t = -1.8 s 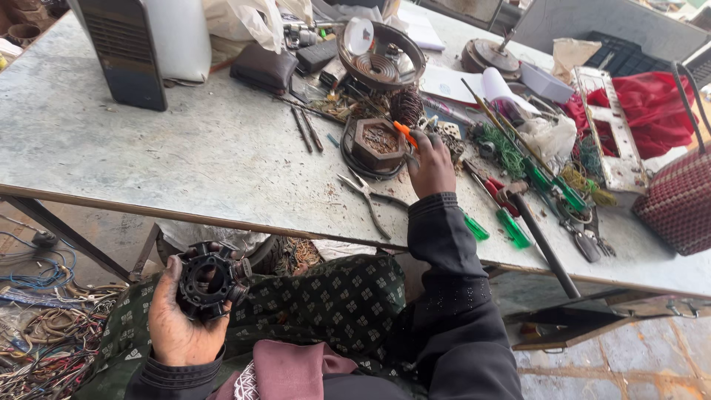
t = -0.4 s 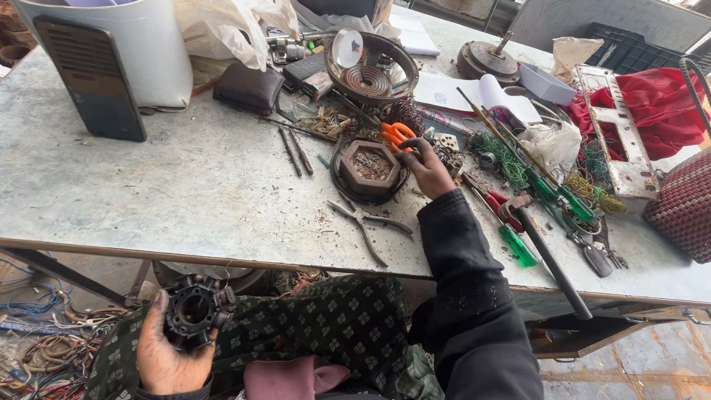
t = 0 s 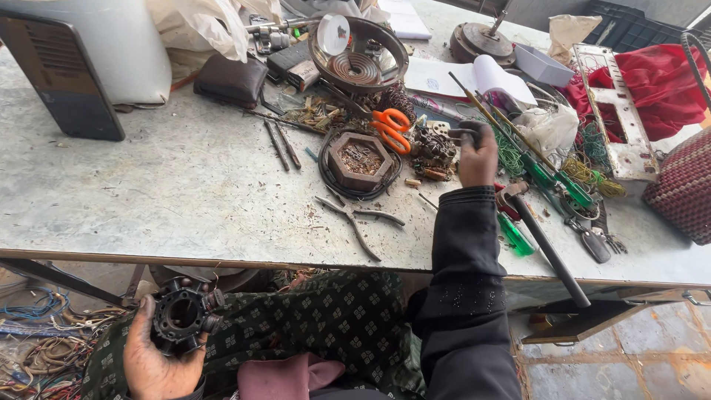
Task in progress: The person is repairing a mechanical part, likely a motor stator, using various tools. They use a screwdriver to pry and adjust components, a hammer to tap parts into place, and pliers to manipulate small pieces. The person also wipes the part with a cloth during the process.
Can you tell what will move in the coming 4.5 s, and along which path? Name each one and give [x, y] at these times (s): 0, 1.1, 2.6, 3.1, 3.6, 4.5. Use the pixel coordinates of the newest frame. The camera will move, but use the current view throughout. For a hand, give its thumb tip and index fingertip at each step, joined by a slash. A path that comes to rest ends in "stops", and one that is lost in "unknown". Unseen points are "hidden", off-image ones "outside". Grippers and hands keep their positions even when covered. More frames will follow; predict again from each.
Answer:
black motor stator: [183, 314] [188, 315] [198, 312] [202, 311] [239, 297] [216, 139]
bare silver stator core: [437, 142] [465, 144] [344, 147] stops
left hand: [143, 299]/[167, 292] [150, 297]/[171, 291] [158, 297]/[175, 293] [166, 292]/[186, 285] [204, 274]/[229, 270] [188, 133]/[202, 125]
right hand: [463, 134]/[461, 124] [475, 135]/[475, 130] [433, 176]/[438, 154] [476, 156]/[480, 149] [517, 236]/[525, 224] [531, 271]/[544, 256]

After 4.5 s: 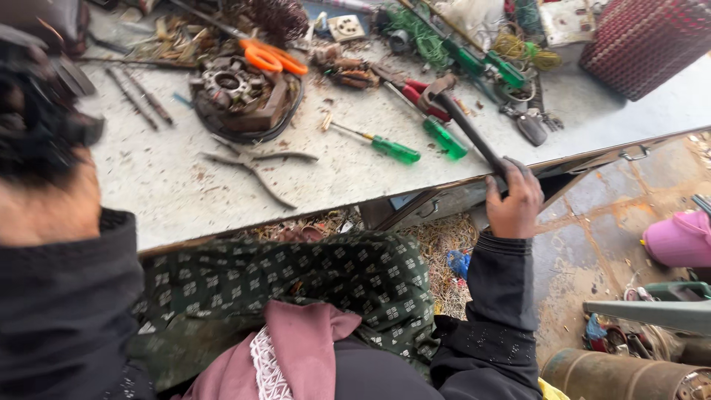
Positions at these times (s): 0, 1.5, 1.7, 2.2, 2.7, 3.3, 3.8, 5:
black motor stator: [33, 106] outside outside [15, 333] outside outside outside [192, 397]
green-handled screwdriver: hidden [438, 190] [415, 199] [398, 220] outside outside outside outside
left hand: outside outside outside outside outside/[100, 373] outside outside outside/[173, 331]
right hand: [490, 177]/[503, 157] [428, 189]/[445, 181] [417, 198]/[434, 195] [390, 229]/[401, 217] outside outside outside outside

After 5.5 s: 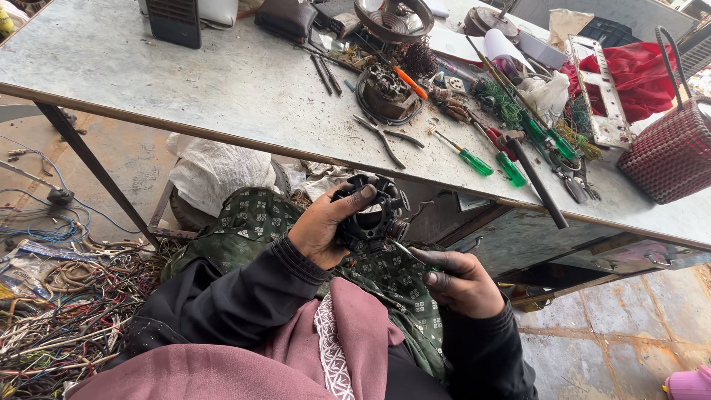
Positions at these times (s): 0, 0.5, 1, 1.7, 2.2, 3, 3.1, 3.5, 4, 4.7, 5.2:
black motor stator: [369, 212] [384, 222] [372, 214] [368, 214] [362, 207] [374, 221] [375, 220] [365, 212] [367, 214] [382, 225] [382, 224]
green-handled screwdriver: [424, 262] [429, 269] [429, 259] [424, 265] [415, 257] [416, 264] [415, 263] [405, 256] [407, 261] [430, 270] [427, 261]
left hand: [367, 188]/[379, 189] [374, 195]/[401, 204] [346, 172]/[378, 183] [367, 190]/[372, 165] [362, 185]/[366, 166] [372, 193]/[385, 195] [375, 197]/[384, 195] [372, 197]/[371, 186] [376, 201]/[377, 197] [384, 200]/[400, 215] [382, 195]/[394, 206]
right hand: [430, 280]/[418, 254] [432, 285]/[425, 261] [429, 269]/[428, 248] [425, 278]/[417, 256] [417, 272]/[414, 251] [419, 283]/[415, 252] [417, 277]/[410, 247] [407, 272]/[400, 246] [412, 264]/[395, 253] [436, 283]/[430, 269] [424, 274]/[422, 245]

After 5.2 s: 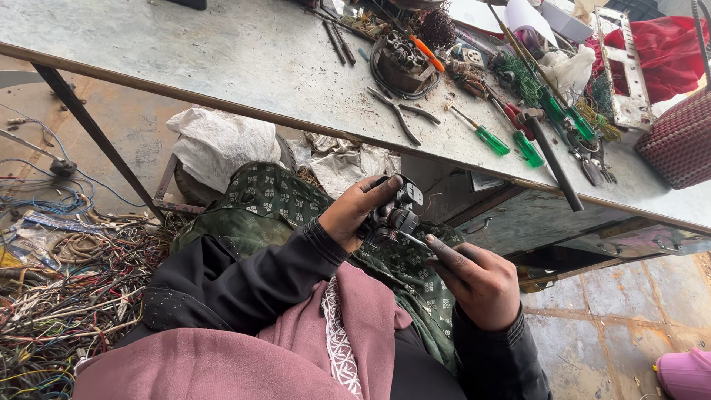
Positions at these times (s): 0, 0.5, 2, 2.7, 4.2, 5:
black motor stator: [390, 209] [391, 199] [371, 185] [364, 189] [301, 182] [290, 182]
green-handled screwdriver: [435, 251] [435, 248] [433, 231] [456, 232] [459, 120] [459, 120]
green screwdriver with yellow collar: [483, 133] [483, 133] [483, 133] [483, 133] [483, 129] [368, 203]
left hand: [392, 179]/[403, 191] [388, 176]/[393, 177] [360, 173]/[361, 161] [354, 178]/[355, 169] [287, 174]/[279, 158] [280, 179]/[264, 151]
right hand: [431, 264]/[432, 234] [431, 256]/[429, 235] [424, 235]/[427, 215] [443, 232]/[454, 222] [485, 128]/[488, 119] [381, 214]/[372, 189]

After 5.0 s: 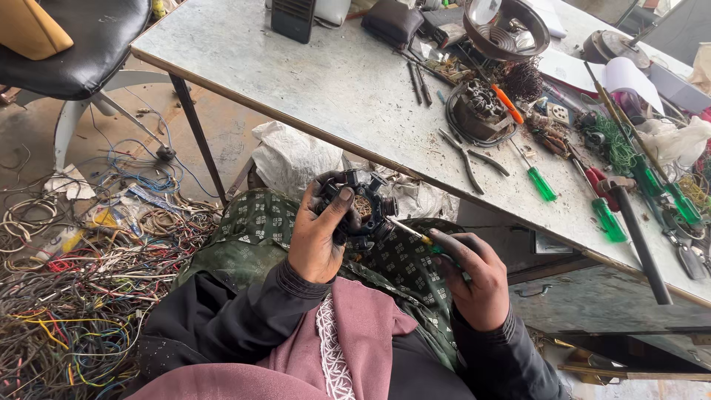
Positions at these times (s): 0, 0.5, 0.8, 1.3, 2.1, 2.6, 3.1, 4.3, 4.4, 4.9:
black motor stator: [358, 208] [358, 212] [360, 214] [399, 245] [371, 223] [402, 239] [431, 262] [432, 278] [420, 280] [411, 262]
green screwdriver with yellow collar: [430, 243] [427, 254] [429, 258] [412, 287] [583, 196] stops
left hand: [350, 204]/[342, 176] [347, 205]/[345, 189] [355, 208]/[344, 188] [399, 244]/[388, 219] [371, 220]/[359, 197] [404, 232]/[395, 207] [433, 262]/[429, 232] [427, 240]/[443, 260] [421, 248]/[442, 269] [412, 246]/[441, 255]
right hand: [438, 256]/[434, 230] [430, 268]/[428, 242] [431, 270]/[430, 246] [430, 300]/[415, 281] [497, 220]/[506, 198] [429, 263]/[436, 251] [468, 283]/[480, 276] [483, 314]/[491, 278] [492, 310]/[492, 286] [468, 291]/[471, 284]

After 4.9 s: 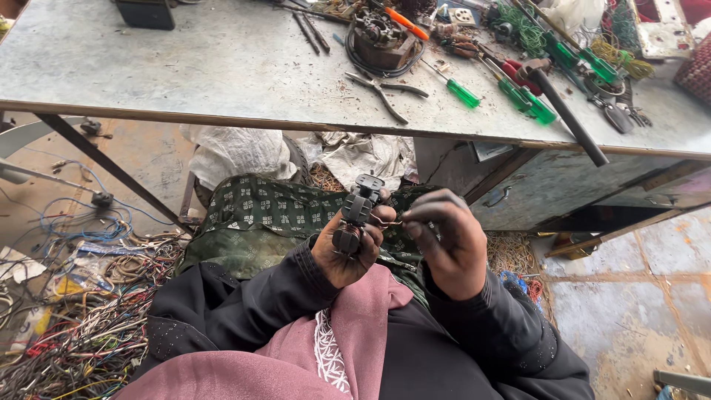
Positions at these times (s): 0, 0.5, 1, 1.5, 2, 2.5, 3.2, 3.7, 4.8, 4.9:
black motor stator: [358, 216] [355, 233] [340, 203] [345, 195] [360, 193] [371, 198] [346, 183] [303, 185] [275, 187] [281, 188]
metal pliers: [380, 89] [380, 89] [380, 89] [380, 89] [380, 89] [380, 89] [380, 89] [380, 89] [362, 189] [352, 207]
left hand: [352, 200]/[384, 197] [345, 201]/[382, 221] [319, 184]/[344, 188] [330, 184]/[331, 170] [366, 193]/[346, 169] [372, 194]/[357, 165] [353, 181]/[338, 161] [308, 180]/[288, 161] [268, 178]/[259, 166] [274, 178]/[264, 165]
right hand: [410, 224]/[410, 217] [397, 201]/[401, 189] [375, 213]/[371, 203] [395, 240]/[404, 229] [408, 235]/[405, 205] [412, 245]/[405, 224] [463, 177]/[475, 149] [480, 120]/[495, 116] [387, 187]/[379, 175] [378, 203]/[368, 189]

